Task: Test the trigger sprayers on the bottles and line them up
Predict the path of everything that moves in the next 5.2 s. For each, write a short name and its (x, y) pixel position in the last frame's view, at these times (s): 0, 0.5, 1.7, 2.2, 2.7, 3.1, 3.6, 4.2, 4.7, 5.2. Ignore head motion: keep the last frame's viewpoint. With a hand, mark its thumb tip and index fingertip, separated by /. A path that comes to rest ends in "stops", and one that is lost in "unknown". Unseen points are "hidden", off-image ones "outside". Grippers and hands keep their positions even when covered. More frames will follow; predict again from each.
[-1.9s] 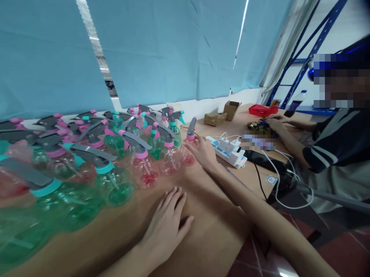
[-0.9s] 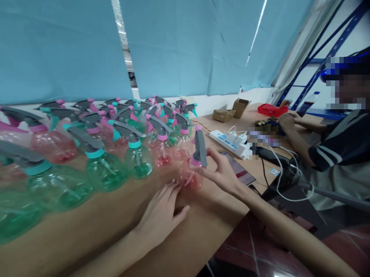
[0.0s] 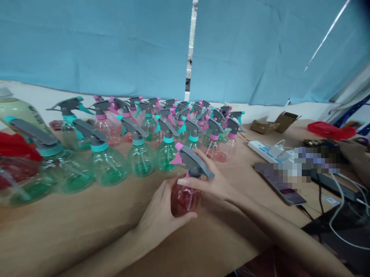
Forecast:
pink spray bottle with grey head: (187, 188) (189, 183) (193, 174) (194, 168) stops
left hand: (190, 210)/(182, 179) (189, 212)/(181, 181) (184, 207)/(180, 184) (184, 206)/(179, 183) (184, 206)/(179, 183) (184, 206)/(179, 185) stops
right hand: (181, 185)/(181, 157) (180, 164)/(176, 157) (186, 155)/(182, 161) (185, 154)/(184, 153) (185, 154)/(182, 149) (185, 155)/(183, 148) (186, 154)/(183, 150) (186, 153)/(185, 156) (186, 155)/(183, 151) (186, 155)/(182, 148)

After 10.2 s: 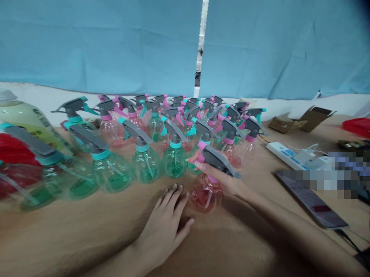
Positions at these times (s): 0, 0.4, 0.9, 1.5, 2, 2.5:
right hand: (198, 168)/(196, 166) (199, 170)/(195, 163) (199, 169)/(194, 163) (198, 168)/(196, 163) (197, 168)/(196, 167) (198, 166)/(191, 158)

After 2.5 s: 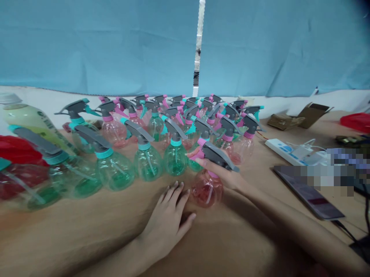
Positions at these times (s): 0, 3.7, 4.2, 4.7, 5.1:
pink spray bottle with grey head: (209, 182) (267, 151) stops
green spray bottle with grey head: hidden (14, 192) (14, 192) (14, 192) (10, 199)
right hand: (198, 162)/(191, 155) (149, 223)/(137, 213) (102, 235)/(87, 227) outside outside

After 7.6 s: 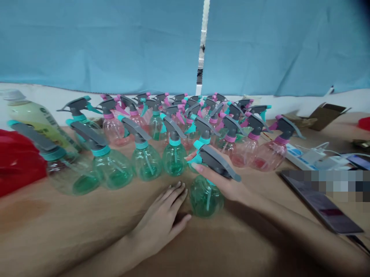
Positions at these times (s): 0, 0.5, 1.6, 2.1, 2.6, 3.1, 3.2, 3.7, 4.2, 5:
right hand: (196, 167)/(193, 161) (193, 166)/(191, 161) (193, 167)/(188, 160) (194, 164)/(202, 169) (195, 167)/(191, 161) (195, 167)/(189, 159) (195, 167)/(189, 159) (195, 168)/(191, 159) (195, 168)/(188, 156) (196, 166)/(191, 163)

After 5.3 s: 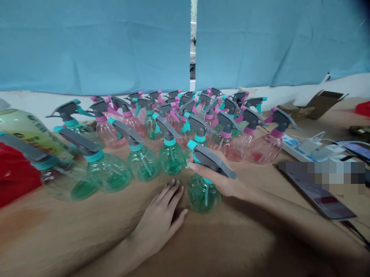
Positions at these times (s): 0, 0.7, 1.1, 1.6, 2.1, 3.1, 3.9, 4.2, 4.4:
right hand: (191, 166)/(192, 167) (190, 169)/(184, 161) (191, 169)/(187, 161) (190, 170)/(186, 162) (190, 170)/(185, 161) (190, 166)/(197, 171) (191, 170)/(187, 163) stops

